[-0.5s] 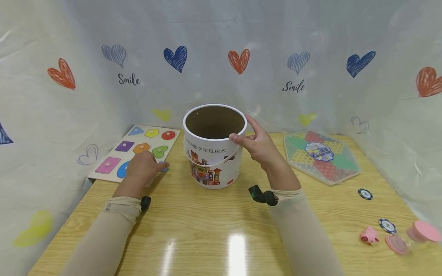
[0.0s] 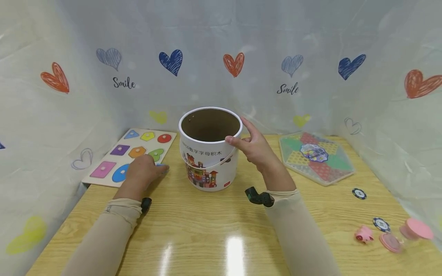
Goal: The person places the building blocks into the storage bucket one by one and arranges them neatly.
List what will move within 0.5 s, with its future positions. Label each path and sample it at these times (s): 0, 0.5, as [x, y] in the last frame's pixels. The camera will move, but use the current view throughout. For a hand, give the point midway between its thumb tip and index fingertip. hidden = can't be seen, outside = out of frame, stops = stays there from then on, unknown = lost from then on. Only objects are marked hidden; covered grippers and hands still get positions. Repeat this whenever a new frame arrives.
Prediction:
small light blue star-shaped block: [160, 166] [162, 133]
left hand: [158, 171] [160, 137]

